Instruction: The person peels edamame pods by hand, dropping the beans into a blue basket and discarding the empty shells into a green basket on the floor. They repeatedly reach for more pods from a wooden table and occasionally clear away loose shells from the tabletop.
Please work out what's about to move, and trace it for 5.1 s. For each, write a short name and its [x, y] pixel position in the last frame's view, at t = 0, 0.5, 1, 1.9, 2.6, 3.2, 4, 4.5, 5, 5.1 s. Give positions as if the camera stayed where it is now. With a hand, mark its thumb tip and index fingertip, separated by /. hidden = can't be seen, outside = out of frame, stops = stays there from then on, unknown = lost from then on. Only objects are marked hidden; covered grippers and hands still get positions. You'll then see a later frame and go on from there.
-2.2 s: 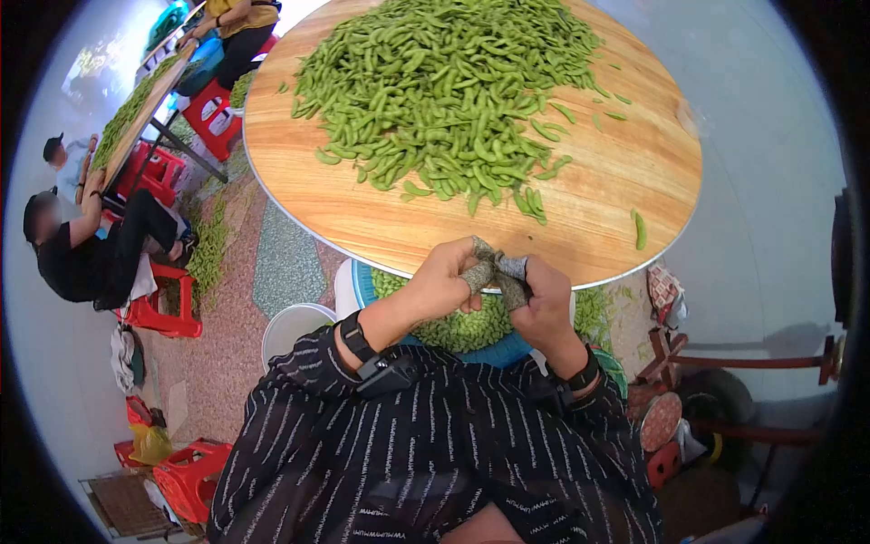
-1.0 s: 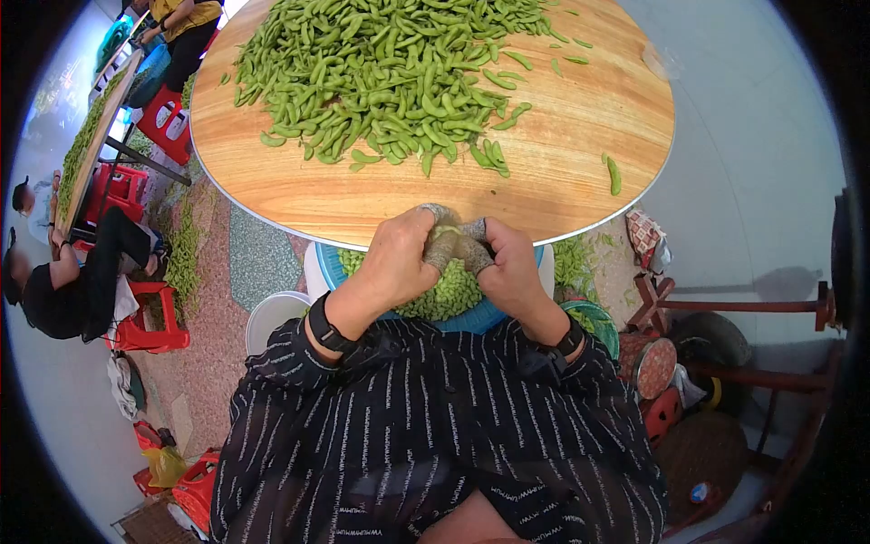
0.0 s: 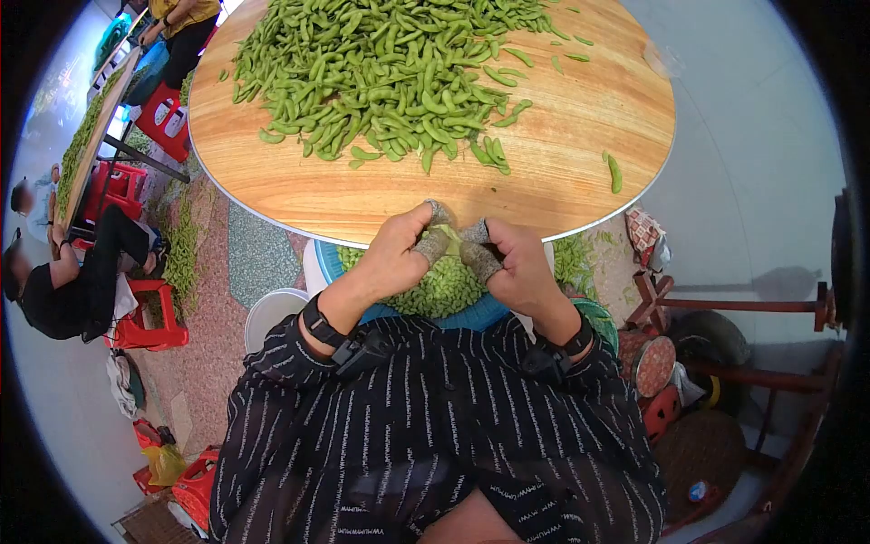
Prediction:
green edamame pod: [450, 234] [453, 244] [455, 253] [466, 242] [561, 268] hidden hidden hidden hidden hidden
left hand: [443, 238]/[450, 227] [435, 247]/[445, 236] [441, 254]/[451, 251] [454, 249]/[461, 245] [458, 301]/[476, 288] [430, 107]/[436, 98] [445, 234]/[456, 199] [428, 253]/[451, 214] [439, 246]/[443, 220] [438, 246]/[442, 224]
right hand: [467, 248]/[468, 247] [463, 250]/[462, 247] [469, 256]/[464, 257] [490, 244]/[483, 246] [581, 275]/[580, 266] [591, 298]/[588, 292] [482, 221]/[472, 219] [482, 234]/[473, 236] [479, 229]/[474, 228] [481, 231]/[475, 228]

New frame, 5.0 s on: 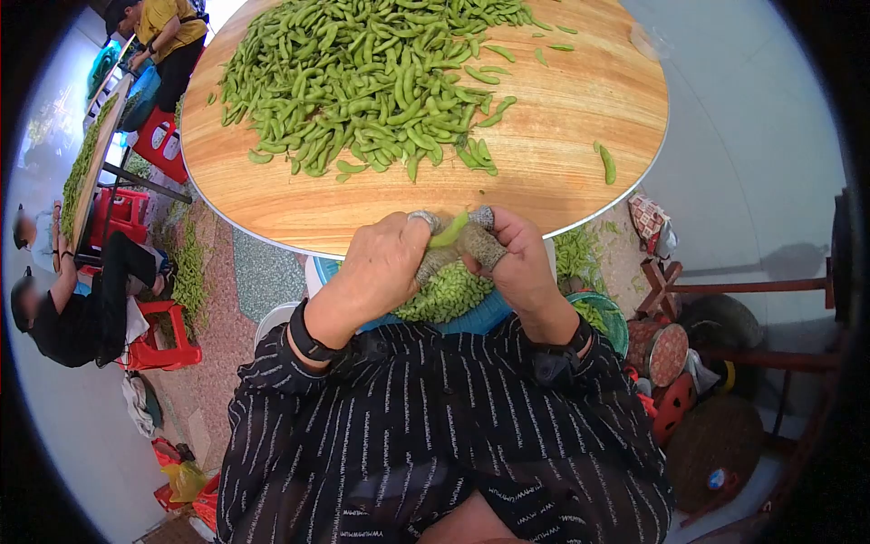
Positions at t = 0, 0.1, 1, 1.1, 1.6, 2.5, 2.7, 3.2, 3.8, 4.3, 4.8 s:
green edamame pod: [449, 231] [450, 229] [450, 228] [451, 228] [446, 231] [439, 235] [435, 247] [425, 240] [431, 267] hidden hidden
left hand: [425, 256]/[426, 229] [425, 254]/[427, 233] [430, 264]/[438, 231] [430, 262]/[437, 234] [433, 263]/[428, 246] [441, 256]/[442, 254] [430, 272]/[430, 272] [431, 257]/[430, 242] [422, 271]/[439, 255] [433, 291]/[478, 282] [423, 118]/[428, 111]
right hand: [462, 236]/[456, 236] [464, 238]/[458, 235] [458, 246]/[450, 245] [459, 244]/[451, 243] [455, 252]/[449, 251] [451, 257]/[447, 258] [453, 260]/[449, 263] [460, 266]/[455, 252] [456, 279]/[456, 269] [612, 309]/[615, 304] [579, 299]/[583, 294]

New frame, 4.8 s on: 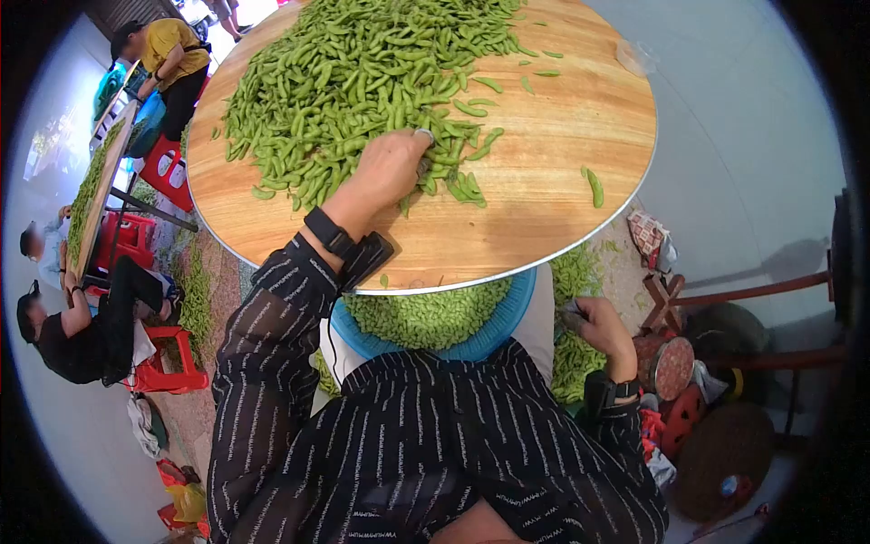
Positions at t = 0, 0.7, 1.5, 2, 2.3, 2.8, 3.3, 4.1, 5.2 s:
green edamame pod: hidden [443, 159] [438, 246] [435, 252] [429, 257] [428, 269] [428, 283] [413, 277] [429, 288]
left hand: [412, 156]/[417, 148] [422, 172]/[419, 165] [400, 282]/[410, 251] [413, 280]/[410, 259] [412, 269]/[424, 267] [427, 274]/[418, 269] [424, 298]/[429, 283] [419, 294]/[415, 276] [433, 301]/[435, 289]
right hand: [572, 321]/[577, 317] [500, 262]/[487, 250] [455, 259]/[446, 265] [447, 263]/[440, 262] [435, 272]/[426, 271] [435, 287]/[431, 286] [442, 287]/[440, 299] [437, 285]/[431, 286] [443, 297]/[440, 291]

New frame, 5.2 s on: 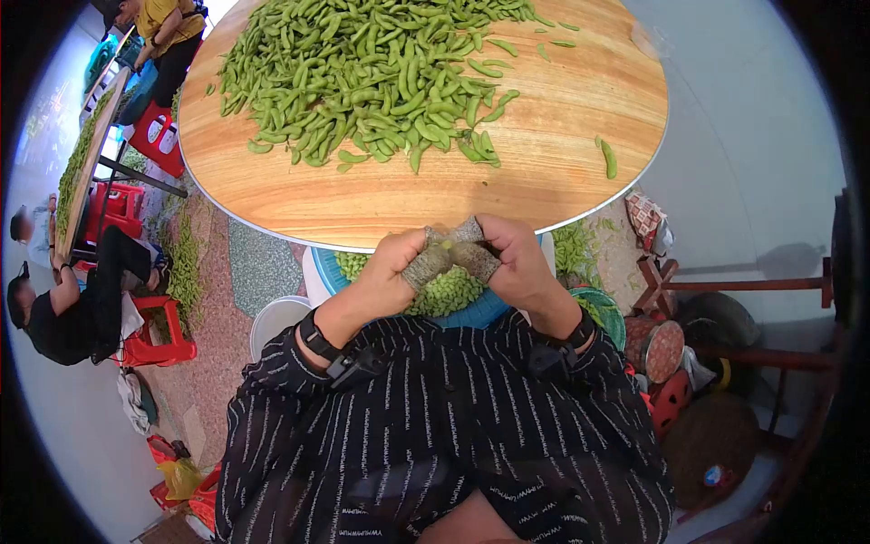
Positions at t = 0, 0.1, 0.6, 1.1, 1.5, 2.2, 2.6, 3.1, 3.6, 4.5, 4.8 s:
green edamame pod: [444, 246] [444, 253] [447, 255] [520, 259] hidden hidden hidden hidden hidden hidden hidden
green edamame pod: hidden hidden hidden hidden hidden hidden [427, 203] [431, 219] [428, 216] [443, 219] [434, 226]
left hand: [449, 260]/[450, 248] [445, 256]/[450, 259] [443, 268]/[455, 242] [431, 297]/[456, 284] [369, 116]/[373, 104] [372, 127]/[367, 119] [415, 213]/[407, 197] [428, 242]/[421, 232] [419, 248]/[420, 230] [427, 245]/[426, 228] [403, 214]/[428, 243]
right hand: [460, 256]/[456, 250] [458, 259]/[455, 251] [465, 269]/[461, 256] [539, 256]/[538, 246] [607, 298]/[610, 292] [496, 229]/[483, 220] [449, 216]/[437, 199] [459, 228]/[443, 216] [455, 236]/[443, 224] [453, 230]/[447, 225] [447, 237]/[441, 232]

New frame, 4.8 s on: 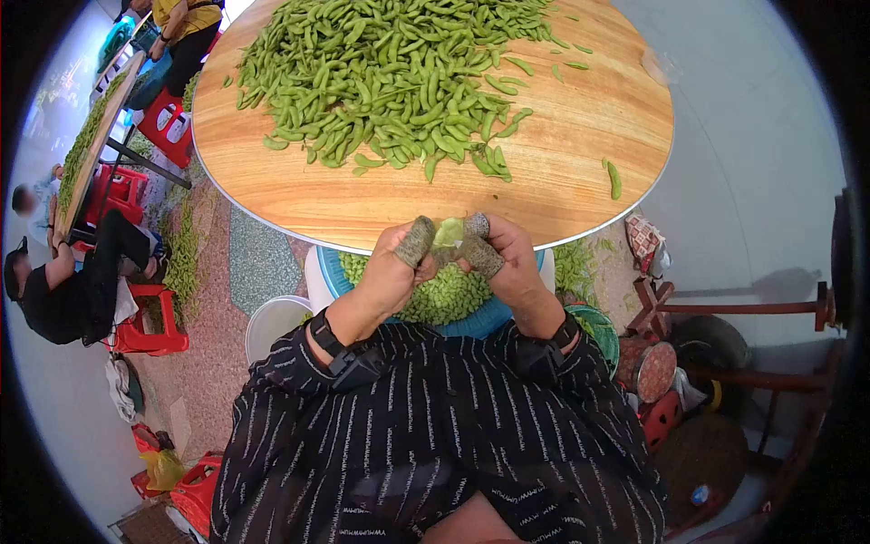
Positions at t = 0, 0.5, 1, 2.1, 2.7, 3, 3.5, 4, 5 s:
green edamame pod: [449, 234] [433, 249] [432, 262] [453, 272] [571, 282] hidden hidden hidden hidden
green edamame pod: hidden hidden hidden hidden hidden hidden hidden [465, 218] [465, 237]
left hand: [420, 220]/[441, 250] [425, 231]/[437, 239] [423, 271]/[428, 252] [438, 280]/[450, 258] [446, 309]/[468, 298] [461, 151]/[465, 140] [454, 123]/[452, 116] [455, 229]/[461, 230] [450, 257]/[453, 241]
right hand: [460, 245]/[455, 239] [446, 263]/[440, 253] [451, 273]/[441, 257] [463, 272]/[461, 268] [585, 292]/[587, 283] [604, 321]/[605, 314] [547, 251]/[541, 234] [486, 232]/[476, 225] [474, 248]/[465, 243]

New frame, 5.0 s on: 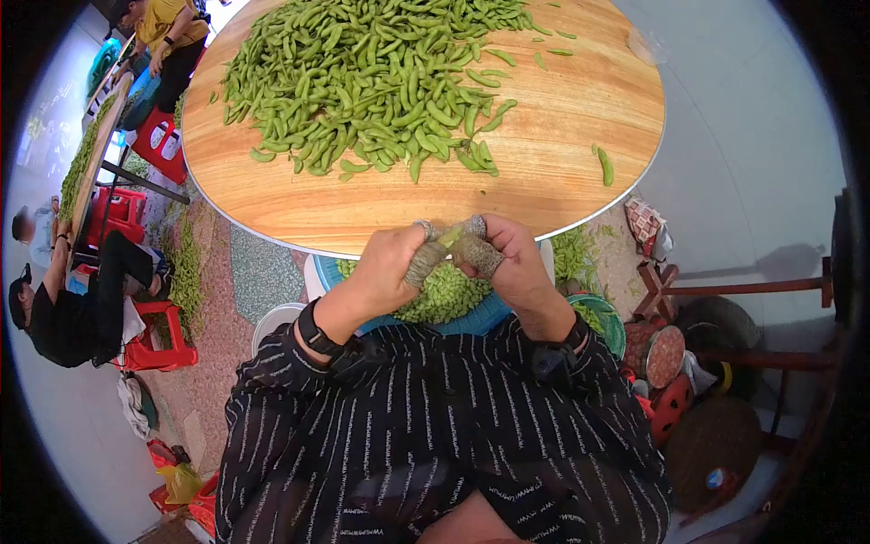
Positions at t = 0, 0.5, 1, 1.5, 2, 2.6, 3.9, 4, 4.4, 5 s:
green edamame pod: [450, 237] [442, 242] [435, 249] [448, 239] [456, 242] [454, 235] [436, 259] [412, 255] [445, 266] [449, 274]
left hand: [437, 257]/[438, 241] [446, 255]/[438, 242] [429, 255]/[434, 242] [438, 256]/[442, 244] [445, 267]/[452, 253] [453, 265]/[448, 259] [414, 253]/[420, 252] [408, 256]/[413, 258] [442, 270]/[439, 279] [443, 282]/[440, 289]
right hand: [459, 247]/[451, 242] [459, 247]/[454, 249] [450, 269]/[452, 257] [467, 243]/[457, 242] [459, 252]/[447, 244] [454, 255]/[446, 250] [473, 271]/[467, 262] [507, 285]/[510, 276] [521, 281]/[512, 267] [460, 279]/[455, 278]

